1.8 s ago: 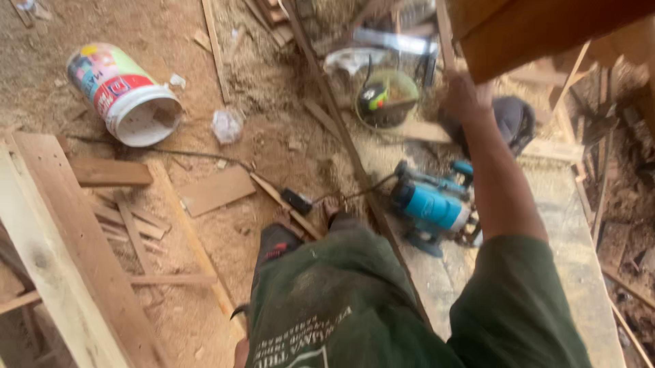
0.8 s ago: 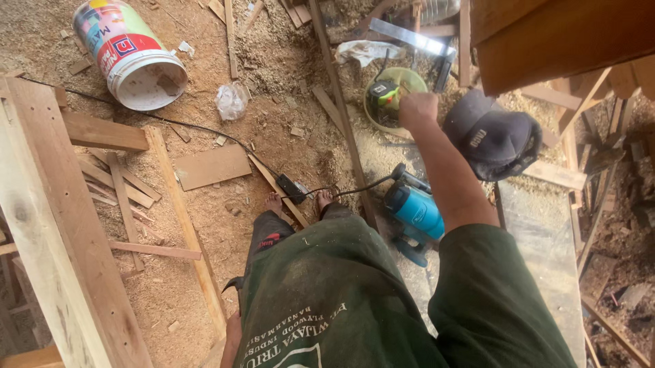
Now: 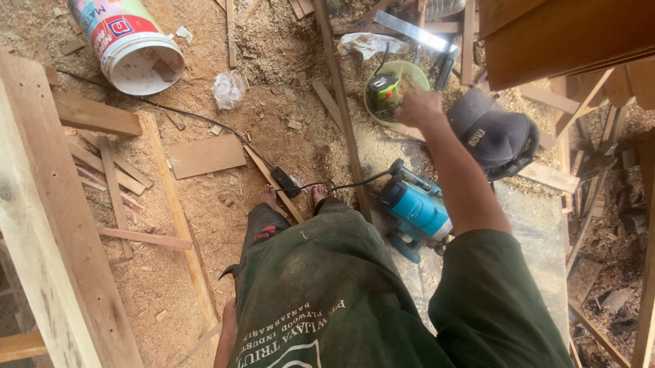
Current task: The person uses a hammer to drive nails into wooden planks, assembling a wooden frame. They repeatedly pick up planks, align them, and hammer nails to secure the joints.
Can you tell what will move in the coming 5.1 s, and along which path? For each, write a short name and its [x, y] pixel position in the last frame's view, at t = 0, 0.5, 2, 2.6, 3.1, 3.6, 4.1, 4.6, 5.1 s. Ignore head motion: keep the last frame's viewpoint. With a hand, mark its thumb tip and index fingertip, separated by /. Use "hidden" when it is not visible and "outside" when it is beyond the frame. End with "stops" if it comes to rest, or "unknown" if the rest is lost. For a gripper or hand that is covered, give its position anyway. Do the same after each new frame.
claw hammer: [233, 280] [234, 279] [237, 281] [235, 278] [240, 283] [241, 286] [171, 274] [69, 343] outside
small nails: hidden [410, 98] hidden hidden hidden hidden hidden [120, 297] [87, 327]
left hand: [238, 288]/[253, 287] [242, 291]/[255, 290] [244, 292]/[258, 290] [237, 294]/[255, 291] [254, 288]/[258, 288] [249, 280]/[253, 288] [185, 275]/[190, 272] [84, 341]/[83, 338] outside
right hand: [402, 112]/[412, 114] [414, 107]/[408, 91] [395, 99]/[398, 106] [412, 99]/[415, 108] [393, 84]/[410, 90] [401, 56]/[402, 56] [190, 242]/[194, 249] [114, 284]/[128, 285] [78, 321]/[93, 321]

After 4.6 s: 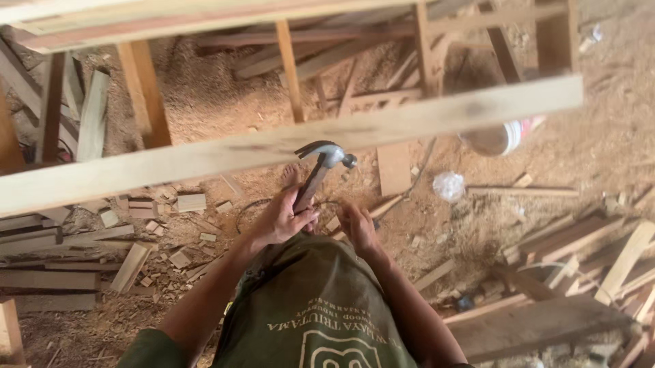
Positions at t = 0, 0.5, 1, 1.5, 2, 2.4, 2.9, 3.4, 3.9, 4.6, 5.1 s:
claw hammer: [309, 187] [266, 147] [275, 138] [254, 162] [183, 207] [190, 200] [228, 182] [278, 164] [286, 141] [283, 140] [290, 137]
small nails: [332, 204] [304, 174] [295, 157] hidden hidden hidden [298, 122] [292, 123] [294, 118] hidden hidden
left hand: [315, 211]/[312, 199] [274, 170]/[274, 153] [293, 155]/[286, 146] [271, 161]/[266, 168] [201, 202]/[202, 206] [209, 194]/[209, 197] [247, 179]/[244, 185] [291, 172]/[286, 179] [298, 149]/[284, 150] [297, 154]/[284, 155] [299, 148]/[288, 152]
right hand: [346, 201]/[347, 219] [313, 168]/[313, 183] [301, 160]/[295, 160] [276, 90]/[275, 90] [191, 109]/[192, 112] [278, 89]/[276, 88] [301, 118]/[298, 119] [297, 121]/[294, 123] [296, 123]/[290, 123] [304, 106]/[297, 107] [314, 136]/[328, 130]

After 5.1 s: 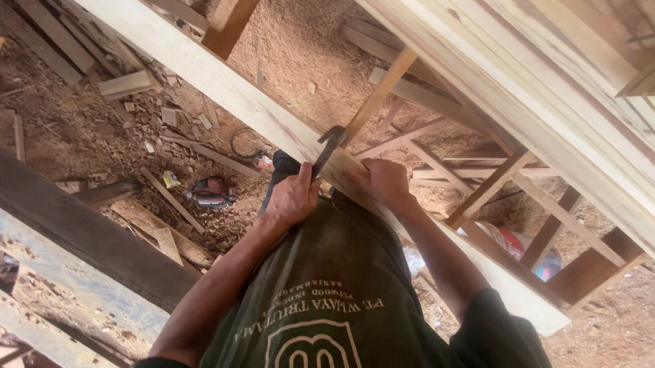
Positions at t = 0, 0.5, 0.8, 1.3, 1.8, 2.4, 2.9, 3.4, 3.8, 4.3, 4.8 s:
claw hammer: [321, 160] [326, 156] [322, 158] [318, 160] [267, 132] [211, 102] [212, 103] [213, 103] [219, 97] [223, 91] [208, 85]
left hand: [320, 177]/[309, 170] [322, 179]/[310, 173] [318, 178]/[307, 171] [312, 181]/[305, 174] [264, 150]/[250, 140] [201, 107]/[209, 89] [190, 115]/[201, 93] [189, 116]/[203, 88] [196, 110]/[206, 84] [205, 111]/[202, 85] [198, 107]/[194, 83]
right hand: [342, 174]/[359, 173] [344, 175]/[356, 168] [343, 177]/[359, 176] [341, 176]/[356, 170] [376, 167]/[382, 162] [367, 233]/[375, 245] [370, 228]/[379, 232] [360, 222]/[371, 232] [326, 226]/[334, 218] [239, 269]/[246, 262] [204, 270]/[214, 268]

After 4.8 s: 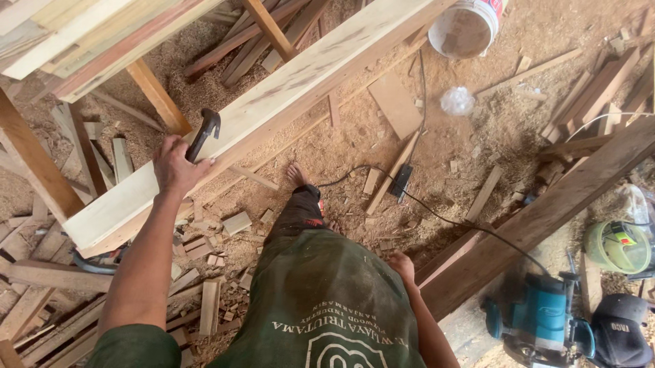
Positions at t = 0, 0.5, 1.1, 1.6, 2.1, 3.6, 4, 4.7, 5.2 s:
claw hammer: [199, 141] [201, 140] [205, 145] [206, 145] [206, 149] [211, 172] [207, 166] [229, 145] [271, 120]
long pale wooden plank: [289, 82] [289, 82] [289, 82] [289, 82] [289, 82] [289, 82] [289, 82] [304, 86] [306, 77]
left hand: [214, 161]/[194, 153] [220, 160]/[195, 144] [221, 158]/[201, 147] [219, 157]/[199, 150] [217, 161]/[197, 157] [215, 186]/[199, 169] [212, 181]/[195, 167] [234, 150]/[223, 148] [271, 130]/[258, 116]
right hand: [378, 254]/[380, 247] [388, 237]/[386, 234] [383, 236]/[380, 232] [378, 236]/[376, 234] [383, 228]/[384, 228] [351, 61]/[350, 61] [350, 61]/[346, 57] [354, 70]/[350, 66] [350, 70]/[345, 65]

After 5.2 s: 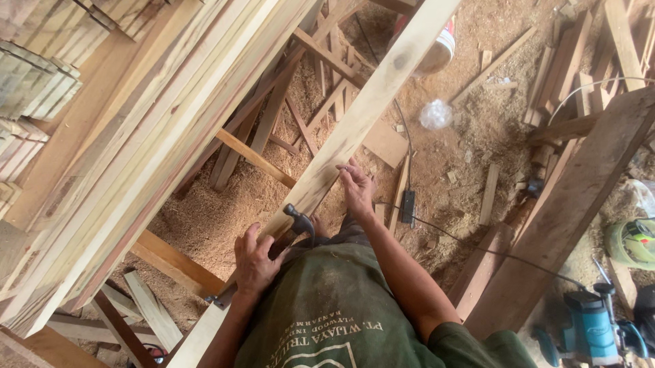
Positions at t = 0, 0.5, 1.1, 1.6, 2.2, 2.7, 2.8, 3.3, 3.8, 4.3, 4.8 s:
claw hammer: [283, 241] [289, 241] [290, 242] [290, 241] [289, 242] [280, 248] [276, 249] [275, 248] [275, 253] stops
long pale wooden plank: [304, 194] [305, 197] [304, 198] [304, 198] [304, 199] [290, 199] [287, 197] [287, 195] [288, 197] [295, 195] [294, 193]
left hand: [286, 251]/[270, 243] [294, 251]/[279, 238] [292, 251]/[279, 237] [293, 251]/[279, 238] [294, 250]/[278, 238] [284, 254]/[270, 245] [283, 255]/[267, 247] [282, 255]/[269, 253] [281, 258]/[266, 260] [286, 264]/[268, 264] [283, 264]/[265, 263]
right hand: [341, 169]/[335, 165] [338, 172]/[332, 167] [337, 173]/[330, 168] [336, 173]/[329, 168] [336, 172]/[328, 168] [338, 169]/[334, 164] [340, 166]/[336, 162] [343, 164]/[338, 160] [349, 159]/[345, 156] [361, 135]/[356, 134] [356, 140]/[352, 140]

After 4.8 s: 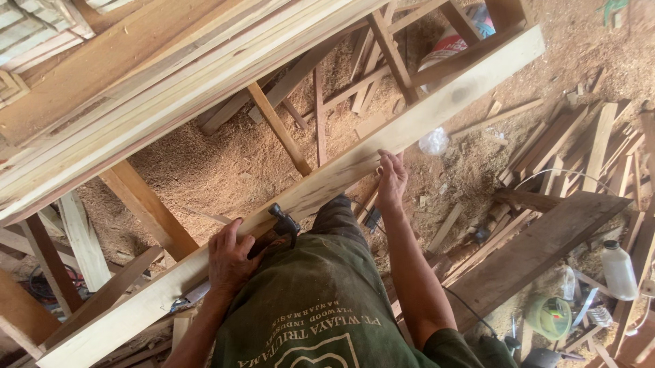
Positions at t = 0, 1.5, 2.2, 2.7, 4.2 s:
claw hammer: [265, 240] [264, 232] [283, 208] [269, 216] [204, 213]
long pale wooden plank: [312, 190] [310, 190] [321, 183] [330, 172] [280, 149]
left hand: [270, 250]/[250, 242] [272, 243]/[251, 230] [289, 219]/[272, 205] [277, 232]/[260, 215] [209, 227]/[198, 208]
right hand: [384, 157]/[379, 154] [392, 173]/[388, 167] [411, 169]/[402, 171] [396, 126]/[394, 127] [305, 80]/[313, 97]

